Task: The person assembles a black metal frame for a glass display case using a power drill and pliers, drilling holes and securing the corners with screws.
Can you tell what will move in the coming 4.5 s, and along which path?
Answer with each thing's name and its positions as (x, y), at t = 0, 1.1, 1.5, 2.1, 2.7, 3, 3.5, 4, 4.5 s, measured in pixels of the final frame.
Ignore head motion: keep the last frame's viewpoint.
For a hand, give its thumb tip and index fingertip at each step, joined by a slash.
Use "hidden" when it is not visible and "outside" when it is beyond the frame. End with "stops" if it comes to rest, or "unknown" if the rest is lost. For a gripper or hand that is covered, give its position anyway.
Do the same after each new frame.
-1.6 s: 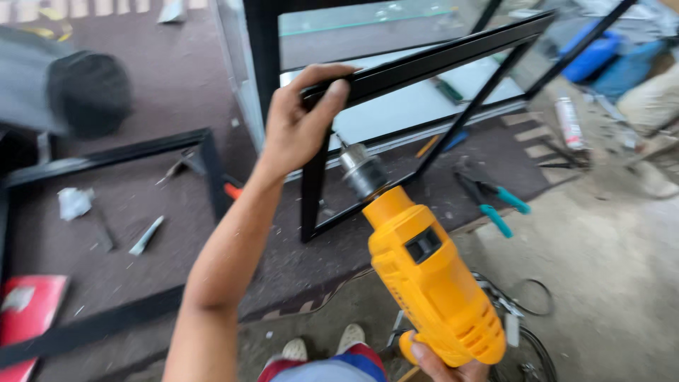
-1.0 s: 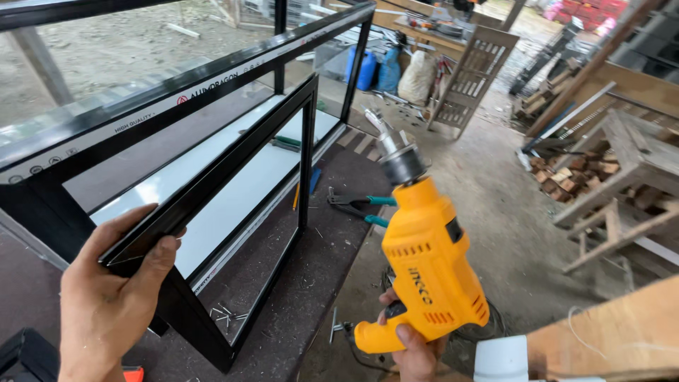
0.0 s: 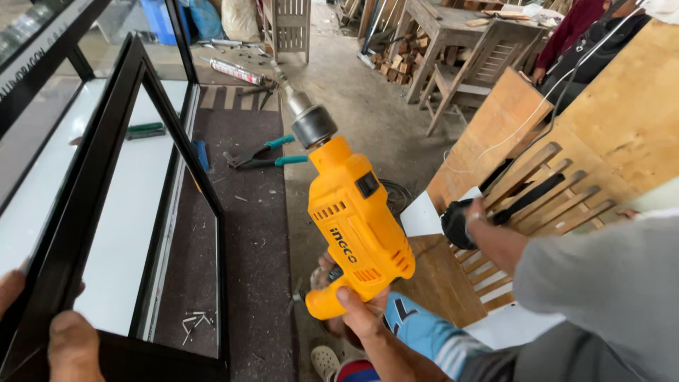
yellow power drill: (355, 223) (365, 266) (349, 252) (320, 235) (318, 243) (313, 233) (316, 224) (327, 266) (331, 241)
black rectangular metal frame: (90, 159) (54, 217) (71, 205) (125, 162) (124, 162) (119, 169) (129, 161) (144, 153) (156, 156)
left hand: (100, 296)/(49, 254) (59, 300)/(28, 253) (31, 304)/(3, 274) (52, 305)/(30, 280) (46, 295)/(35, 275) (56, 288)/(48, 271) (67, 277)/(58, 261) (82, 270)/(73, 254) (94, 265)/(84, 248)
right hand: (341, 290)/(352, 245) (364, 324)/(360, 283) (382, 292)/(357, 282) (376, 260)/(348, 236) (381, 262)/(359, 239) (385, 250)/(361, 221) (378, 252)/(354, 232) (383, 293)/(369, 276) (382, 280)/(360, 257)

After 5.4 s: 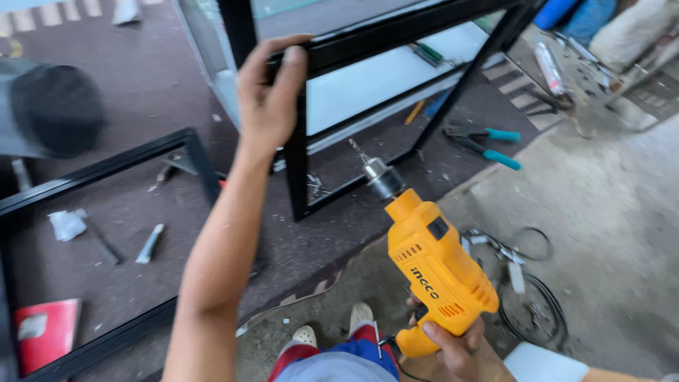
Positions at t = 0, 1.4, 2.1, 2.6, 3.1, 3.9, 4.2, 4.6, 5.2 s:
yellow power drill: (435, 260) (521, 94) (504, 93) stops
black rectangular metal frame: (408, 27) hidden (378, 51) (381, 36) (386, 12) (378, 19) (375, 19) (400, 26) (392, 41)
small silver rivet: hidden hidden hidden (313, 187) (347, 143) (306, 122) (293, 119) (290, 122) (287, 126)
right hand: (431, 322)/(436, 284) (516, 131)/(526, 101) (443, 138)/(447, 138) (320, 188)/(319, 178) (355, 147)/(355, 140) (310, 124)/(330, 110) (290, 122)/(310, 118) (321, 152)/(345, 126) (467, 159)/(478, 148)

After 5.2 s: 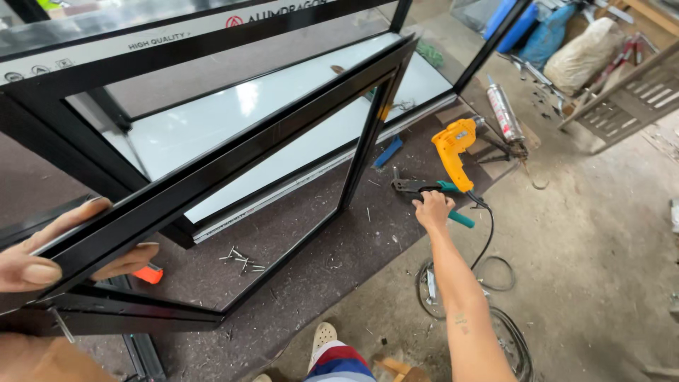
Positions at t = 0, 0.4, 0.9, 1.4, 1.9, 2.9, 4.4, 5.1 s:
black rectangular metal frame: (255, 149) (225, 145) (121, 220) (87, 258) (116, 257) (115, 247) (164, 207) (162, 218)
hand riveter with teal grips: (426, 193) (426, 199) (267, 374) outside outside (174, 379) outside (217, 364)
small silver rivet: (62, 324) (62, 334) (62, 349) (38, 376) hidden hidden hidden hidden
left hand: outside/(78, 189) outside/(95, 219) outside/(123, 246) outside/(109, 269) outside/(132, 280) outside/(134, 274) (109, 287)/(140, 268) (117, 298)/(142, 277)
right hand: (415, 201)/(425, 189) (425, 204)/(434, 198) (268, 377)/(293, 335) outside/(214, 367) outside/(236, 317) outside/(140, 359) outside outside

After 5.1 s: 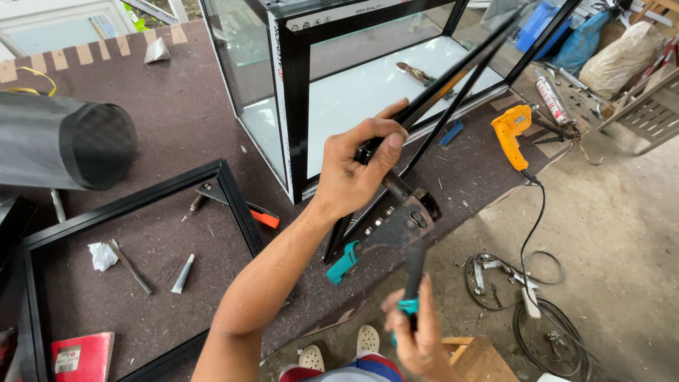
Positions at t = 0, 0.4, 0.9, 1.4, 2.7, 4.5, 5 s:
yellow power drill: (511, 127) (511, 127) (511, 127) (511, 127) (511, 127) (511, 127) (527, 142)
black rectangular metal frame: (451, 80) (454, 81) (457, 80) (454, 92) (471, 104) hidden (437, 74)
hand riveter with teal grips: (395, 236) (394, 240) (388, 251) (409, 229) (415, 235) (511, 170) (475, 166)
left hand: (402, 136)/(405, 133) (400, 138)/(404, 135) (402, 143)/(407, 140) (401, 136)/(406, 137) (404, 149)/(419, 147) unknown
right hand: (393, 312)/(425, 270) (375, 322)/(340, 255) (327, 321)/(324, 294) (407, 330)/(434, 282) (386, 332)/(369, 291) (465, 197)/(477, 184) (503, 164)/(525, 152)

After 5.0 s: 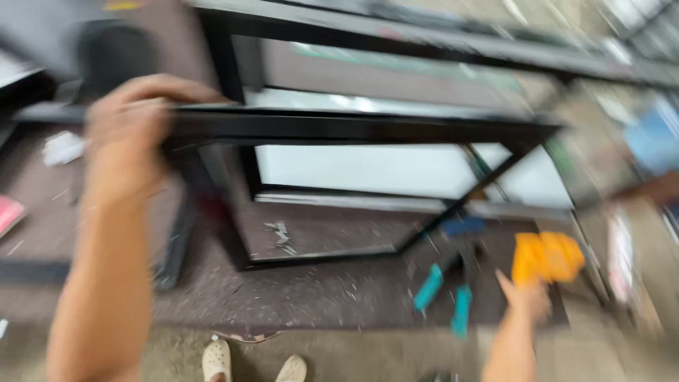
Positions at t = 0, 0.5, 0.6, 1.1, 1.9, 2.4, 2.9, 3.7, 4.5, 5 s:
yellow power drill: (543, 260) (578, 266) (579, 295) outside outside outside outside outside outside outside
black rectangular metal frame: (361, 125) (363, 106) (355, 102) (340, 125) (337, 130) (339, 129) (338, 134) (340, 146) (343, 154) (348, 156)
left hand: (174, 102)/(199, 89) (195, 122)/(210, 110) (193, 116)/(210, 106) (210, 114)/(229, 106) (206, 117)/(233, 117) (212, 118)/(237, 118) (213, 123)/(236, 124) (212, 137)/(240, 126) (221, 138)/(243, 130) (230, 141)/(252, 136)
right hand: (502, 269)/(536, 270) (486, 306)/(523, 293) (476, 324)/(513, 309) outside/(407, 379) outside outside outside outside outside outside

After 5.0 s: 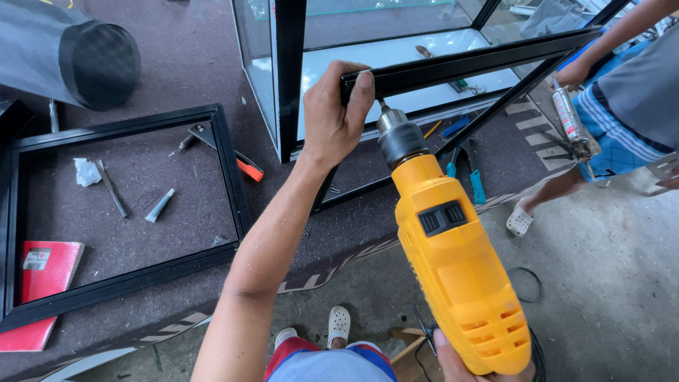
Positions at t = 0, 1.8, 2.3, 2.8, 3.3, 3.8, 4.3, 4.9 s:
yellow power drill: (456, 260) (582, 228) (545, 165) (524, 143) (517, 148) stops
black rectangular metal frame: (477, 63) hidden hidden (389, 84) (410, 53) (425, 41) (440, 53) (461, 68)
small silver rivet: hidden hidden hidden hidden (307, 194) (322, 188) (390, 171) (371, 128)
right hand: (444, 336)/(467, 297) (549, 277)/(545, 262) (536, 196)/(522, 193) (528, 166)/(554, 167) (310, 203)/(314, 195) (325, 189)/(327, 187) (391, 174)/(404, 164) (381, 136)/(392, 133)

